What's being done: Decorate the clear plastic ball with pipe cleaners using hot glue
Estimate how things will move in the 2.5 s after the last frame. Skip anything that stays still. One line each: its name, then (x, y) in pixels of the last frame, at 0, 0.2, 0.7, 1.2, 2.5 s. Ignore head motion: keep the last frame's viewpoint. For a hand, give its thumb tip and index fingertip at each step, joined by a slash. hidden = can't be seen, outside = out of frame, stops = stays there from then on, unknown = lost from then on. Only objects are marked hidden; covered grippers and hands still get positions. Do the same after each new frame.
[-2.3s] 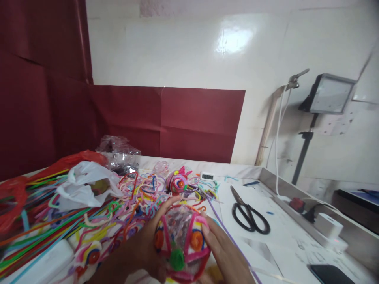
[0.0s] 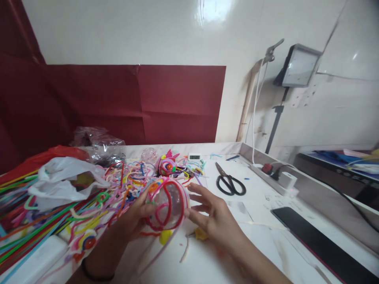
clear plastic ball decorated with pipe cleaners: (168, 205) (168, 203) (173, 203) (177, 209) (169, 233)
pale pink pipe cleaner: (162, 248) (165, 247) (176, 245) (189, 242) (187, 254)
left hand: (156, 207)/(164, 183) (158, 198)/(171, 190) (160, 197)/(174, 198) unknown
right hand: (182, 210)/(186, 186) (182, 201)/(177, 193) (186, 195)/(183, 188) (190, 197)/(187, 191) (178, 212)/(178, 202)

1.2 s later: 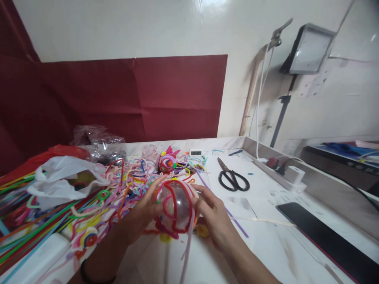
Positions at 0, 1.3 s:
clear plastic ball decorated with pipe cleaners: (176, 207) (168, 231)
pale pink pipe cleaner: (189, 241) (187, 253)
right hand: (189, 194)/(187, 188) (177, 209)/(178, 199)

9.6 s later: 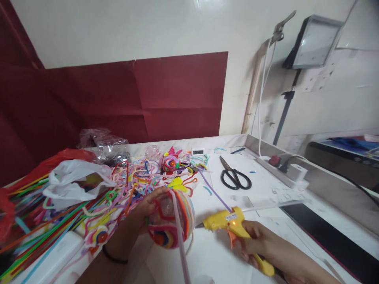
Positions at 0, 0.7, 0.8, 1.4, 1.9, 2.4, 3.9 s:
clear plastic ball decorated with pipe cleaners: (171, 219) (176, 220) (176, 220) (174, 214) (173, 211) (173, 212) (172, 208)
pale pink pipe cleaner: (181, 241) (204, 243) (204, 243) (196, 234) (194, 237) (193, 237) (192, 233)
left hand: (158, 203)/(169, 192) (164, 215)/(176, 195) (164, 214)/(175, 195) (161, 208)/(171, 190) (160, 204)/(168, 188) (159, 203)/(168, 187) (161, 191)/(173, 186)
right hand: (232, 246)/(238, 249) (195, 219)/(204, 228) (195, 221)/(202, 230) (188, 218)/(194, 226) (184, 217)/(193, 220) (181, 215)/(193, 218) (185, 204)/(187, 188)

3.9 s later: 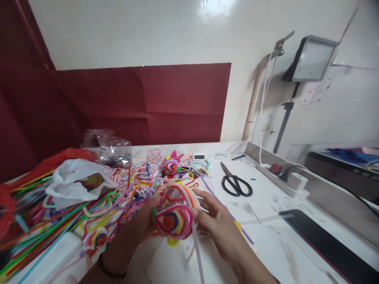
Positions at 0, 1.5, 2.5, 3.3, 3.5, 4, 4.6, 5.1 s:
clear plastic ball decorated with pipe cleaners: (175, 211) (171, 216) (169, 216) (170, 216) (170, 215) (172, 215) (173, 220) (174, 221)
pale pink pipe cleaner: (195, 237) (194, 240) (191, 237) (190, 238) (188, 237) (190, 231) stops
left hand: (164, 194)/(176, 189) (166, 227)/(170, 195) (171, 241)/(175, 194) (172, 239)/(175, 194) (173, 237)/(176, 193) (176, 233)/(175, 190) (177, 235)/(182, 200) (178, 235)/(184, 205)
right hand: (189, 207)/(190, 192) (183, 204)/(184, 201) (179, 203)/(181, 199) (179, 211)/(181, 199) (179, 214)/(182, 197) (181, 207)/(186, 197) (177, 210)/(186, 203) (177, 210)/(185, 205)

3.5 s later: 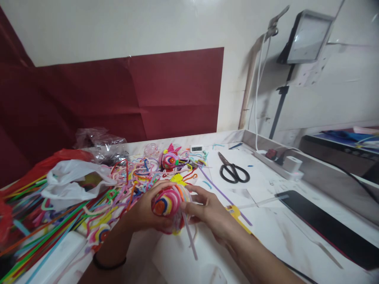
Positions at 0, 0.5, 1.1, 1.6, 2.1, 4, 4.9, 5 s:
yellow hot glue gun: (234, 212) (234, 212) (234, 212) (234, 212) (234, 212) (225, 202) (216, 194) (216, 194)
pale pink pipe cleaner: (188, 226) (191, 219) (191, 219) (192, 220) (193, 216) (183, 190) (188, 190) (188, 191)
left hand: (174, 227)/(174, 185) (177, 222)/(173, 183) (177, 225)/(181, 191) (178, 225)/(183, 196) (178, 223)/(184, 194) (168, 201)/(172, 182) (171, 205)/(175, 186) (171, 205)/(175, 186)
right hand: (177, 205)/(181, 189) (179, 198)/(185, 188) (176, 201)/(185, 194) (176, 201)/(185, 196) (183, 194)/(185, 196) (214, 210)/(220, 205) (206, 202)/(211, 192) (207, 203)/(212, 192)

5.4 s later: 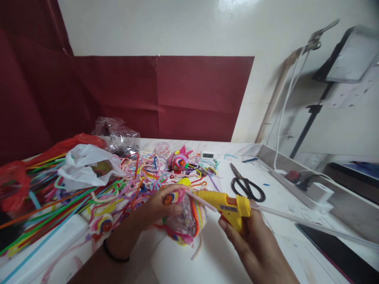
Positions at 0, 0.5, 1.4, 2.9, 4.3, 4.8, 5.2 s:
yellow hot glue gun: (230, 207) (235, 213) (234, 211) (233, 217) hidden hidden hidden
pale pink pipe cleaner: (200, 199) (200, 201) (202, 201) (203, 199) (204, 210) (204, 211) (204, 206)
left hand: (183, 210)/(186, 191) (183, 210)/(187, 191) (184, 213)/(187, 193) (185, 216)/(188, 195) (186, 217)/(190, 194) stops
right hand: (223, 218)/(226, 207) (227, 228)/(232, 219) (228, 226)/(232, 216) (231, 230)/(234, 221) unknown

